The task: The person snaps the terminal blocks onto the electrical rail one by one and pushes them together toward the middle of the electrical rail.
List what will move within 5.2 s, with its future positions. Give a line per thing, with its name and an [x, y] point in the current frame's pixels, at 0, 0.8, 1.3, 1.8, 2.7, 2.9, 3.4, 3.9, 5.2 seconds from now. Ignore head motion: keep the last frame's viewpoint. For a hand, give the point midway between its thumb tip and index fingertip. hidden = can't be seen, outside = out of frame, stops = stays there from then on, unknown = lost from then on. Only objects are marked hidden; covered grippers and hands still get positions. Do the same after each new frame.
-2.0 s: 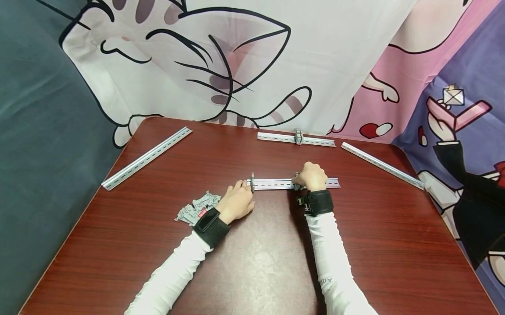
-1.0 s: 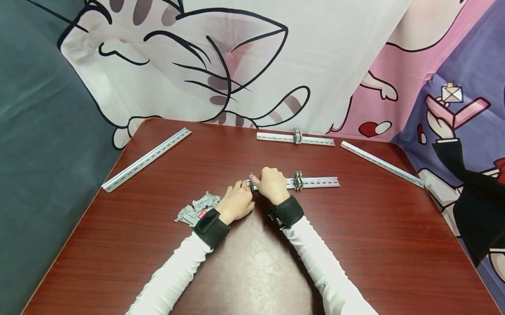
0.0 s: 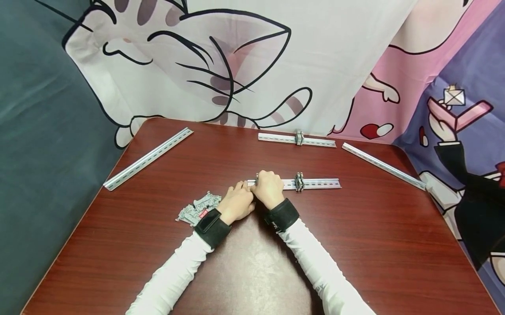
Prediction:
gray terminal block: [257, 181] [265, 181] [268, 181] [273, 181] [281, 182] [282, 182] [284, 182] [286, 182] [295, 183]
right hand: [249, 187] [257, 186] [261, 185] [266, 184] [276, 184] [277, 181] [279, 179] [281, 179] [289, 178]

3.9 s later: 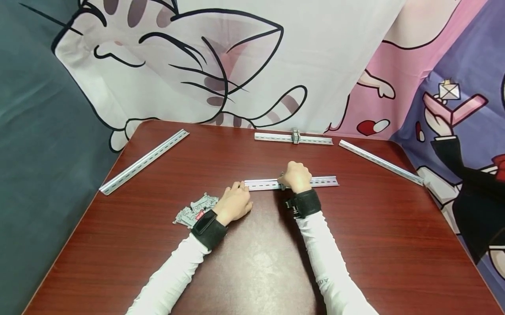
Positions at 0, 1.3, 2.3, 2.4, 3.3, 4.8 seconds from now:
slotted metal rail with terminal blocks: [290, 183] [290, 183] [290, 183] [290, 183] [291, 183] [294, 167]
gray terminal block: [282, 181] [292, 182] [293, 182] [293, 182] [293, 181] [297, 163]
left hand: [244, 196] [244, 197] [244, 197] [244, 198] [243, 192] [222, 223]
right hand: [277, 178] [286, 177] [287, 176] [287, 176] [291, 177] [294, 163]

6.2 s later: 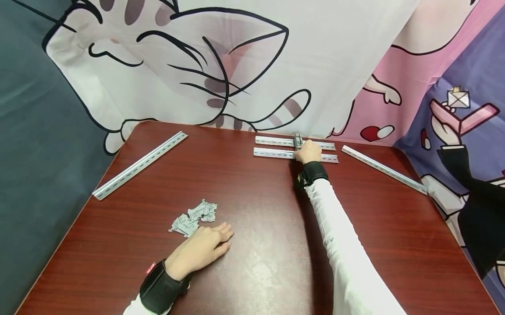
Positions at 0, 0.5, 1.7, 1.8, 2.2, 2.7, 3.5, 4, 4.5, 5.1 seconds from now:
slotted metal rail: [384, 169] [384, 169] [385, 171] [385, 171] [385, 175] [387, 181] [388, 192] [380, 195] [363, 194] [335, 189]
right hand: [293, 153] [293, 151] [351, 162] [351, 163] [349, 166] [351, 172] [351, 183] [342, 189] [325, 192] [299, 192]

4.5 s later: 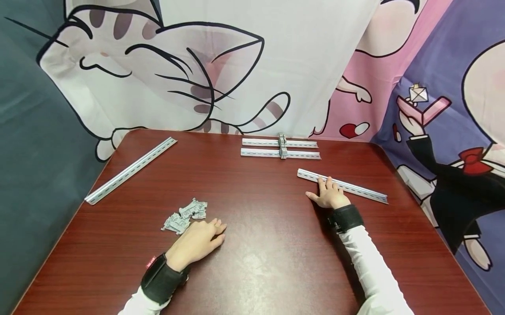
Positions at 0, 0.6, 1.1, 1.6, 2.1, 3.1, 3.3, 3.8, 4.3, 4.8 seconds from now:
slotted metal rail: [342, 186] [316, 182] [298, 182] [288, 183] [276, 184] [272, 185] stops
gray terminal block: hidden hidden hidden hidden hidden [219, 192] [227, 189] [232, 184] stops
left hand: [218, 230] [219, 231] [219, 231] [199, 223] [182, 212] [212, 197] [221, 193] [227, 189] [223, 202] [224, 202]
right hand: [308, 186] [284, 187] [267, 189] [256, 193] [244, 195] [232, 193] [228, 193] [230, 185] stops

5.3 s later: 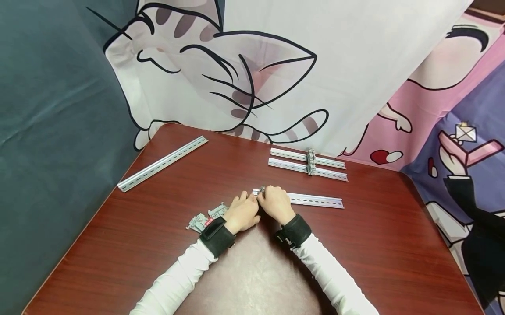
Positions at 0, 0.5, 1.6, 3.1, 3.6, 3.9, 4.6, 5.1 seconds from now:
gray terminal block: hidden hidden hidden hidden [232, 206] [233, 198] [255, 202] [276, 195]
left hand: [251, 213] [252, 209] [251, 215] [224, 215] [228, 207] [232, 201] [245, 192] [252, 204]
right hand: [257, 198] [257, 196] [256, 196] [257, 195] [258, 204] [246, 211] [251, 206] [272, 197]

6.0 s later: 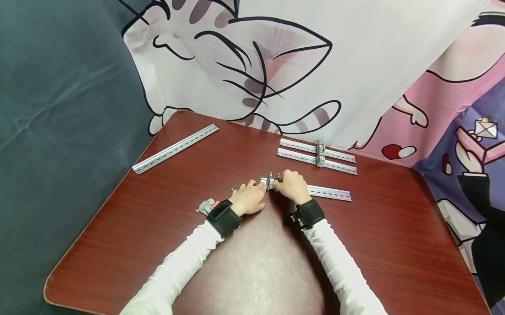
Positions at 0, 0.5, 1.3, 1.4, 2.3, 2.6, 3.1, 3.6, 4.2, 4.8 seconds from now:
gray terminal block: hidden hidden hidden hidden [236, 201] [246, 196] [251, 193] [260, 186] [265, 190] [290, 184]
left hand: [260, 196] [260, 196] [261, 195] [261, 195] [236, 190] [239, 193] [244, 195] [253, 188] [260, 193] [262, 192]
right hand: [274, 185] [271, 186] [271, 186] [272, 187] [270, 188] [269, 188] [274, 192] [259, 195] [266, 191] [289, 185]

